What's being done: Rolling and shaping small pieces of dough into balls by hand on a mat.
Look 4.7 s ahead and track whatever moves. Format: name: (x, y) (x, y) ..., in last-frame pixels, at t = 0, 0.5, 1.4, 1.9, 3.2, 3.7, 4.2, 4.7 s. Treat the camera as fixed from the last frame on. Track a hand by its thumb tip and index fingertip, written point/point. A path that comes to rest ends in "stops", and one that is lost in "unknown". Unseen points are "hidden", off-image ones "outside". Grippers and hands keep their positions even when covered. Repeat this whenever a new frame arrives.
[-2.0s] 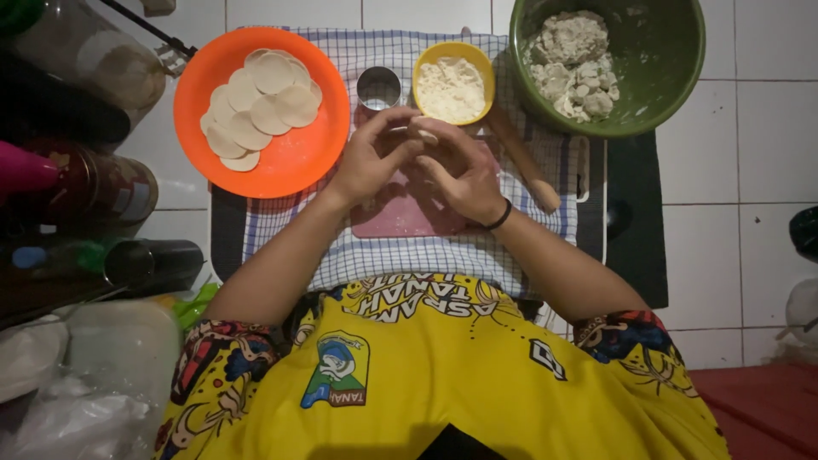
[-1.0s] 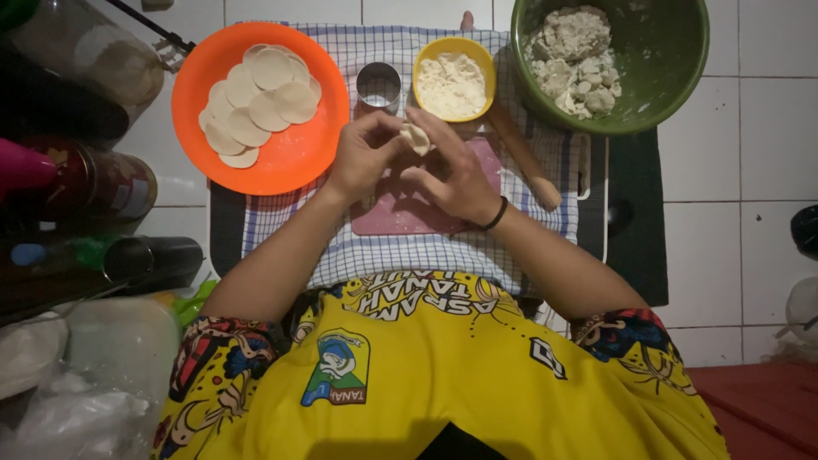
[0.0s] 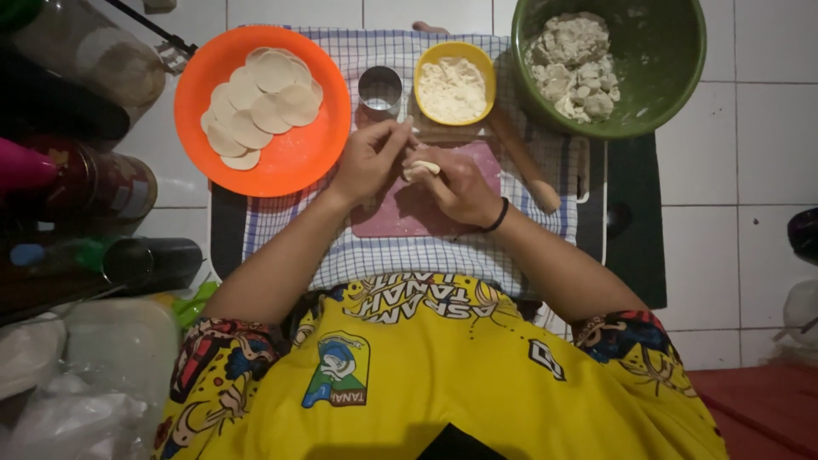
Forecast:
right hand: (415, 169)/(409, 166) (408, 181)/(408, 176) (423, 160)/(409, 167) (408, 188)/(410, 173) (416, 180)/(401, 152) (420, 170)/(409, 140) (427, 159)/(407, 150) (427, 171)/(411, 155)

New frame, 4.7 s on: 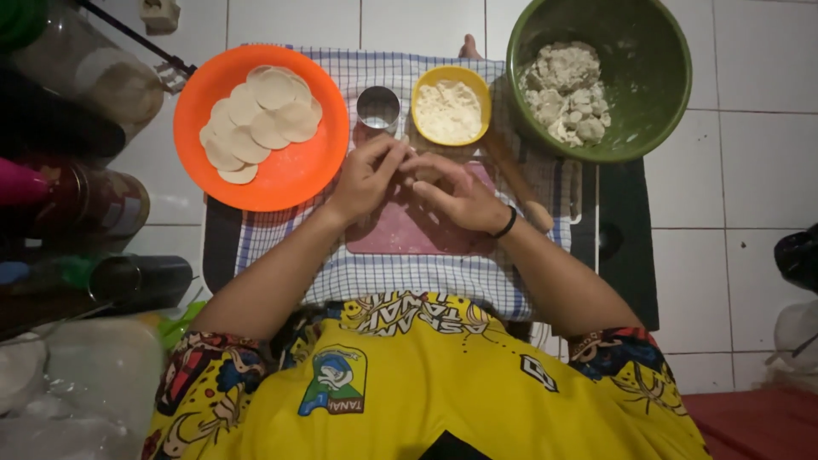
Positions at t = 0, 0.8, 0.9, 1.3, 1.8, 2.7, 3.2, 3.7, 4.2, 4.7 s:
right hand: (418, 192)/(402, 176) (409, 200)/(403, 172) (406, 201)/(400, 171) (418, 184)/(402, 172) (421, 186)/(405, 188) (415, 195)/(401, 192) (422, 195)/(399, 174) (425, 174)/(405, 163) (427, 175)/(397, 178) (415, 186)/(405, 135)

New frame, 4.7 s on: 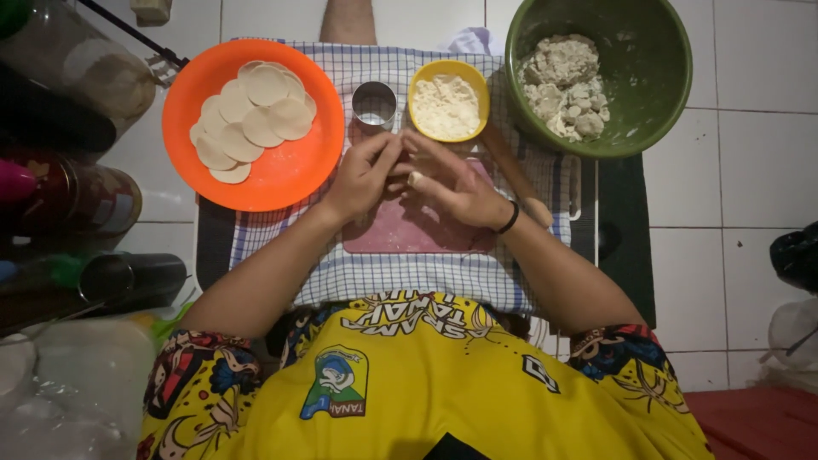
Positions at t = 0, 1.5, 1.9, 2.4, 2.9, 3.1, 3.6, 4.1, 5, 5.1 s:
small piece of pale dough: (415, 180) hidden (414, 184) (418, 184) (419, 197) (419, 196) (412, 181) (414, 183) stops
right hand: (415, 183)/(406, 131) (411, 190)/(402, 190) (417, 186)/(400, 180) (408, 204)/(407, 182) (415, 193)/(405, 190) (418, 189)/(406, 189) (407, 200)/(396, 174) (412, 197)/(404, 200) (411, 204)/(400, 181) (406, 206)/(399, 183)

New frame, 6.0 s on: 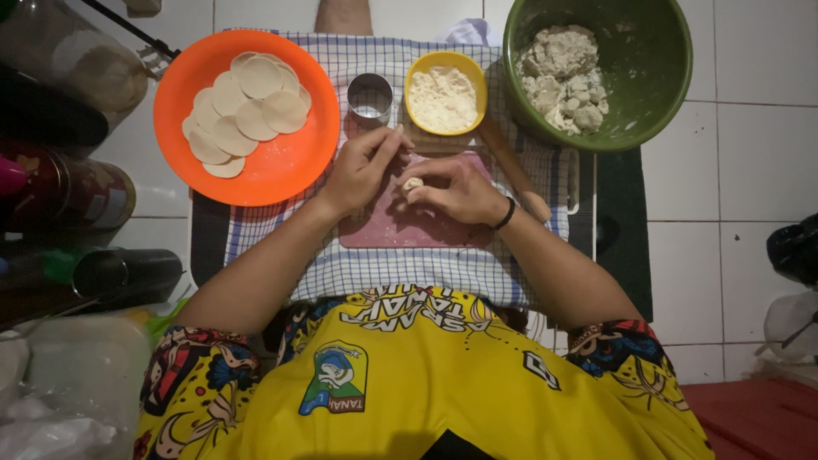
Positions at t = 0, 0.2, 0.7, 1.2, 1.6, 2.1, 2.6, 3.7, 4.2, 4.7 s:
small piece of pale dough: (413, 185) (414, 188) (407, 174) (414, 176) (415, 170) (414, 172) (414, 174) (400, 169) (419, 178) (413, 161)
right hand: (408, 202)/(401, 187) (406, 191)/(400, 194) (409, 181)/(394, 165) (407, 192)/(398, 151) (409, 174)/(397, 166) (407, 175)/(399, 174) (407, 181)/(394, 168) (407, 179)/(391, 155) (416, 159)/(403, 164) (399, 182)/(395, 147)

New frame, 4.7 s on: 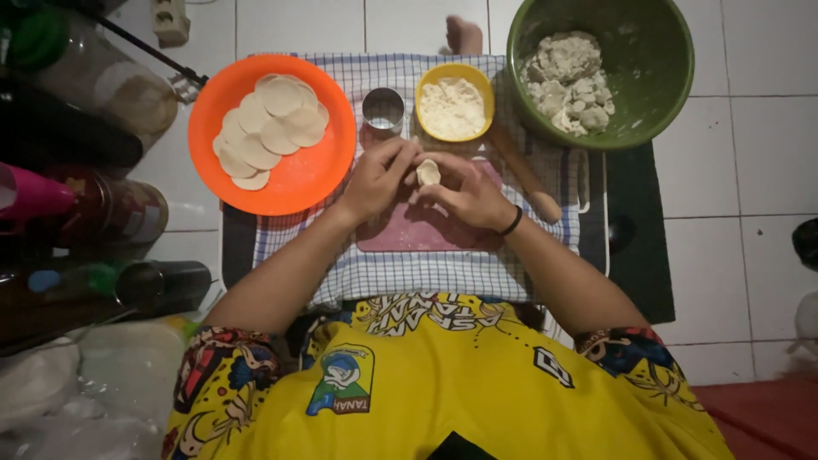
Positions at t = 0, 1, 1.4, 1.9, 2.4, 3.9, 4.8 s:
small piece of pale dough: (428, 172) (430, 176) (433, 169) (427, 175) (424, 185) (420, 187) (423, 181)
left hand: (413, 145)/(423, 168) (417, 145)/(430, 160) (416, 144)/(430, 161) (411, 139)/(437, 159) (415, 137)/(441, 156) (406, 146)/(436, 158) (404, 145)/(432, 156)
right hand: (415, 193)/(410, 160) (415, 192)/(411, 157) (422, 179)/(407, 164) (411, 179)/(402, 165) (421, 168)/(413, 180) (417, 184)/(407, 192) (414, 184)/(405, 192)

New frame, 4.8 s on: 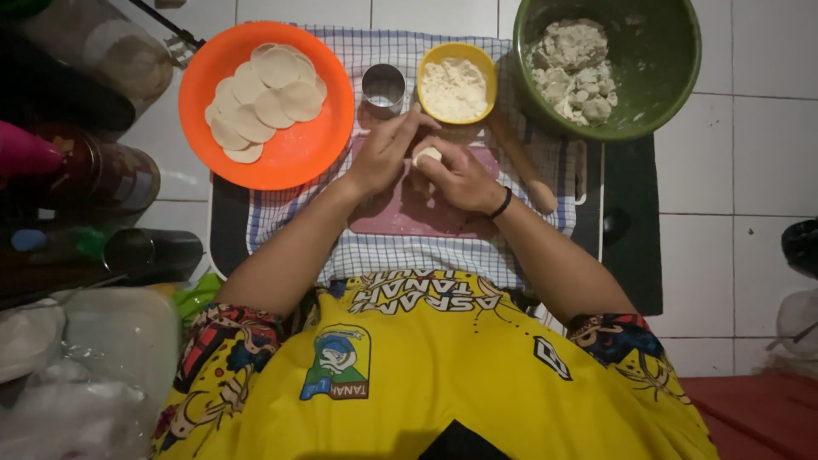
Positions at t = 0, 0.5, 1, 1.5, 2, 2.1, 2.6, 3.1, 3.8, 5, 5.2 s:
small piece of pale dough: (428, 156) (425, 152) (412, 145) (419, 135) (427, 123) (423, 125) (421, 125) (418, 131) (436, 147) (434, 145) hidden
left hand: (410, 116)/(439, 129) (411, 112)/(438, 124) (401, 84)/(431, 98) (408, 62)/(439, 83) (415, 54)/(441, 75) (409, 54)/(439, 75) (406, 52)/(433, 72) (416, 77)/(440, 93) (431, 119)/(451, 125) (434, 117)/(448, 128) (439, 115)/(453, 127)
right hand: (419, 158)/(408, 167) (426, 153)/(404, 153) (410, 164)/(409, 135) (413, 129)/(404, 130) (424, 131)/(418, 122) (425, 132)/(416, 122) (420, 138)/(411, 123) (418, 147)/(408, 123) (427, 170)/(418, 143) (424, 158)/(420, 137) (433, 145)/(424, 149)

